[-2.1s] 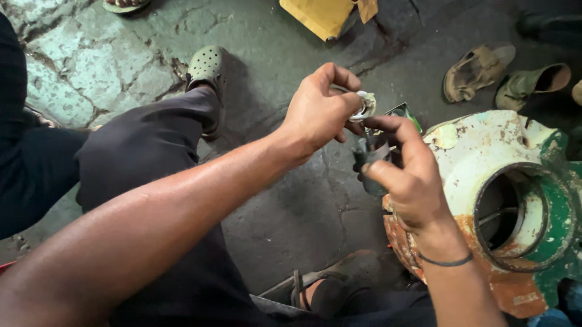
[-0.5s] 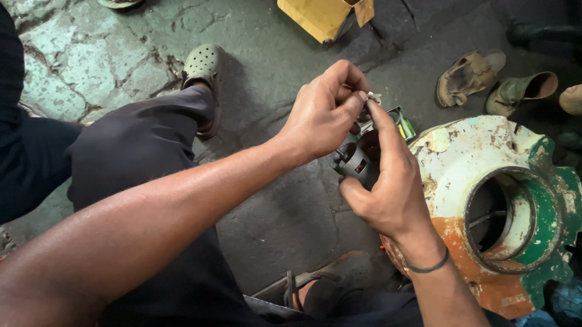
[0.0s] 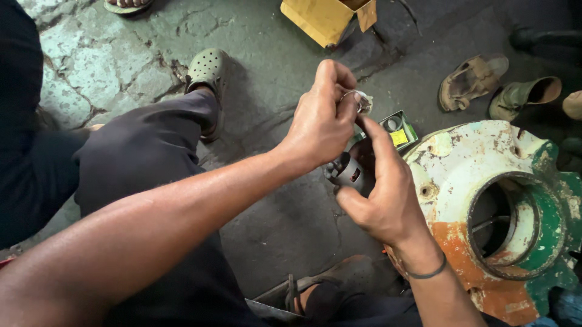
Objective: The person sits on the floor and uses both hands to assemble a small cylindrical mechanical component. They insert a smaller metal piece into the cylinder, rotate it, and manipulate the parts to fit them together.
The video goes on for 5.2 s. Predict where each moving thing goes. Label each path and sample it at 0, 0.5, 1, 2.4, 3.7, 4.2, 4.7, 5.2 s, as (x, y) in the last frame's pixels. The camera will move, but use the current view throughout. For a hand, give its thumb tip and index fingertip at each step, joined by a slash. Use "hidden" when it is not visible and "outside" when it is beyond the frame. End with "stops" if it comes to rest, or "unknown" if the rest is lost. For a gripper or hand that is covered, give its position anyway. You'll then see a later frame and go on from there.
silver cylindrical motor body: (351, 174) (364, 170) (402, 148) (384, 159) (382, 157) (377, 157) (386, 150) (400, 146)
round whitish motor end cap: (358, 103) (360, 104) (364, 108) (368, 129) (346, 145) (343, 141) (362, 124) (371, 122)
left hand: (354, 95)/(348, 82) (353, 95)/(346, 82) (357, 97)/(353, 84) (363, 114)/(364, 116) (356, 106)/(358, 147) (359, 99)/(347, 127) (361, 118)/(365, 123) (364, 133)/(367, 110)
right hand: (347, 185)/(363, 118) (361, 185)/(366, 119) (417, 136)/(409, 119) (380, 183)/(396, 140) (371, 166)/(379, 137) (368, 163)/(377, 137) (406, 135)/(382, 136) (429, 128)/(390, 134)

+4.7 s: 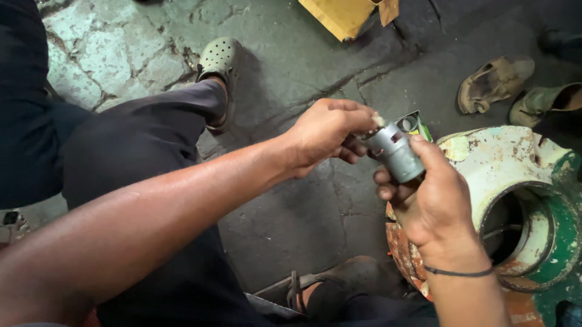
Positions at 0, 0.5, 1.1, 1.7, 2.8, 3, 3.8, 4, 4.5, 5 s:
silver cylindrical motor body: (397, 153) (412, 150) (417, 148) (411, 150) (410, 142) (403, 140) (403, 144) (400, 143) (404, 142) (406, 137)
round whitish motor end cap: (374, 125) (383, 124) (379, 116) (382, 120) (378, 111) (377, 110) (381, 110) (381, 110) (380, 108) (382, 102)
left hand: (374, 119)/(378, 125) (376, 134)/(381, 112) (373, 124)/(379, 103) (373, 124)/(380, 102) (371, 117)/(374, 106) (372, 117)/(369, 105) (374, 120)/(372, 100) (375, 123)/(371, 100) (376, 117)/(369, 100) (374, 110)/(370, 99)
right hand: (419, 139)/(394, 138) (444, 133)/(403, 137) (449, 133)/(418, 131) (397, 157)/(406, 125) (409, 137)/(412, 126) (416, 133)/(408, 130) (428, 133)/(412, 139) (414, 139)/(409, 129) (387, 147)/(411, 120) (405, 139)/(414, 120)

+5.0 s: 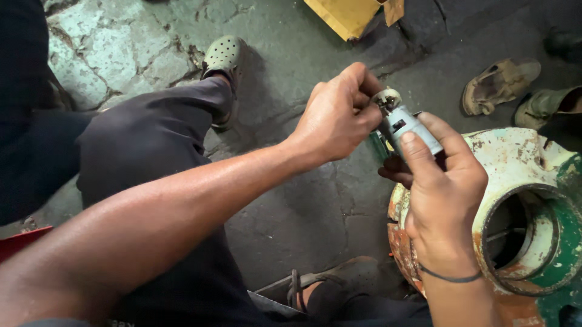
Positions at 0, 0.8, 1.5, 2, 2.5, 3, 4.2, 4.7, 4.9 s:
silver cylindrical motor body: (410, 134) (407, 142) (410, 143) (421, 141) (411, 129) (418, 135) (413, 153) (391, 164) (384, 167)
round whitish motor end cap: (387, 100) (387, 105) (379, 101) (370, 102) (372, 101) (359, 95) (375, 113) (369, 110) (371, 109)
left hand: (378, 107)/(374, 96) (380, 111)/(378, 97) (374, 105)/(371, 95) (366, 94)/(368, 92) (367, 99)/(372, 93) (363, 88)/(359, 86) (374, 119)/(376, 105) (368, 115)/(372, 88) (367, 116)/(374, 87)
right hand: (409, 137)/(418, 118) (435, 134)/(418, 138) (440, 139)/(425, 138) (446, 140)/(426, 122) (413, 135)/(423, 110) (410, 134)/(422, 102) (412, 141)/(408, 122) (370, 172)/(382, 128) (363, 177)/(375, 123)

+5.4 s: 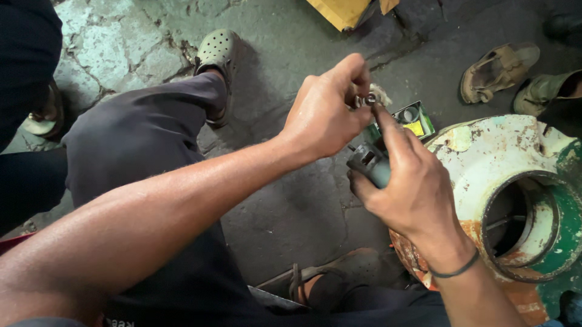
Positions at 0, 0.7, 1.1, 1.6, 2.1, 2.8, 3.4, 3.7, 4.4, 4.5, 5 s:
silver cylindrical motor body: (373, 166) (379, 162) (377, 157) (372, 158) (372, 157) (415, 144) (416, 147) (421, 146) (419, 147) (419, 146) (421, 139)
round whitish motor end cap: (374, 97) (372, 109) (371, 105) (364, 108) (363, 107) (370, 105) (378, 108) (379, 109) (389, 122) (389, 121) (392, 114)
left hand: (368, 111)/(360, 85) (371, 120)/(371, 92) (369, 119)/(371, 93) (372, 118)/(375, 100) (372, 119)/(369, 99) (376, 117)/(381, 97) (379, 117)/(392, 96) (381, 115)/(393, 96) (380, 135)/(401, 114) (379, 133)/(401, 112) (379, 128)/(405, 107)
right hand: (355, 172)/(379, 99) (362, 169)/(386, 111) (365, 173)/(387, 103) (360, 177)/(381, 112) (365, 177)/(384, 106) (395, 148)/(424, 116) (438, 126)/(395, 132) (443, 126)/(398, 130) (437, 127)/(416, 127) (437, 126)/(411, 128) (444, 119)/(400, 127)

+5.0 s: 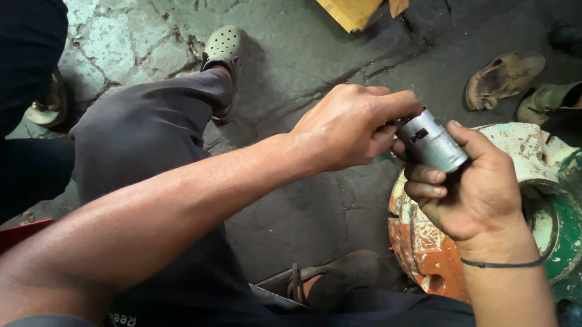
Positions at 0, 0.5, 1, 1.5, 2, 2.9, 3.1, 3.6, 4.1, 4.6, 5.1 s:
silver cylindrical motor body: (432, 143) (429, 143) (426, 145) (424, 143) (426, 144) (426, 147) (425, 150) (415, 144) (408, 143) (411, 140) (421, 141)
round whitish motor end cap: (405, 116) (404, 117) (405, 107) (399, 116) (403, 113) (390, 128) (386, 128) (390, 119) (386, 114) (390, 113) (405, 104)
left hand: (391, 130)/(418, 109) (389, 132)/(413, 110) (389, 124)/(412, 87) (403, 108)/(386, 112) (402, 106)/(384, 116) (399, 111)/(388, 111) (399, 107)/(386, 111) (402, 98)/(378, 106) (399, 90)/(373, 105) (404, 92)/(373, 109) (404, 91)/(378, 99)
right hand: (457, 123)/(412, 130) (453, 122)/(411, 126) (452, 123)/(408, 127) (449, 123)/(409, 127) (454, 122)/(411, 124) (445, 122)/(417, 122) (444, 123)/(420, 122) (434, 131)/(420, 124) (401, 147)/(419, 121) (401, 145)/(426, 118) (400, 146)/(438, 123)

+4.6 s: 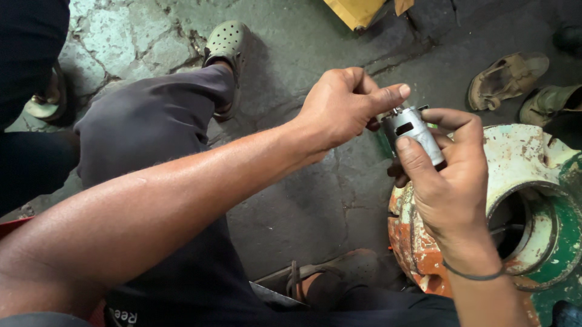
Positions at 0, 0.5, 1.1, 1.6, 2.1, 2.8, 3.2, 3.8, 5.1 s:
silver cylindrical motor body: (414, 139) (424, 140) (429, 138) (431, 139) (440, 137) (441, 137) (439, 136) (433, 138) (432, 139)
round whitish motor end cap: (393, 111) (408, 102) (412, 100) (409, 102) (413, 100) (414, 100) (412, 101) (406, 104) (409, 108)
left hand: (407, 90)/(375, 107) (407, 89)/(381, 96) (404, 88)/(386, 96) (409, 86)/(376, 96) (411, 82)/(379, 96) (409, 83)/(413, 85) (407, 81)/(409, 88) (407, 87)/(410, 93) (414, 98)/(415, 96)
right hand: (403, 143)/(429, 116) (402, 145)/(441, 122) (409, 141)/(446, 123) (412, 140)/(447, 123) (421, 142)/(459, 120) (413, 145)/(455, 117) (413, 145)/(453, 115) (408, 152)/(440, 121) (411, 145)/(442, 125)

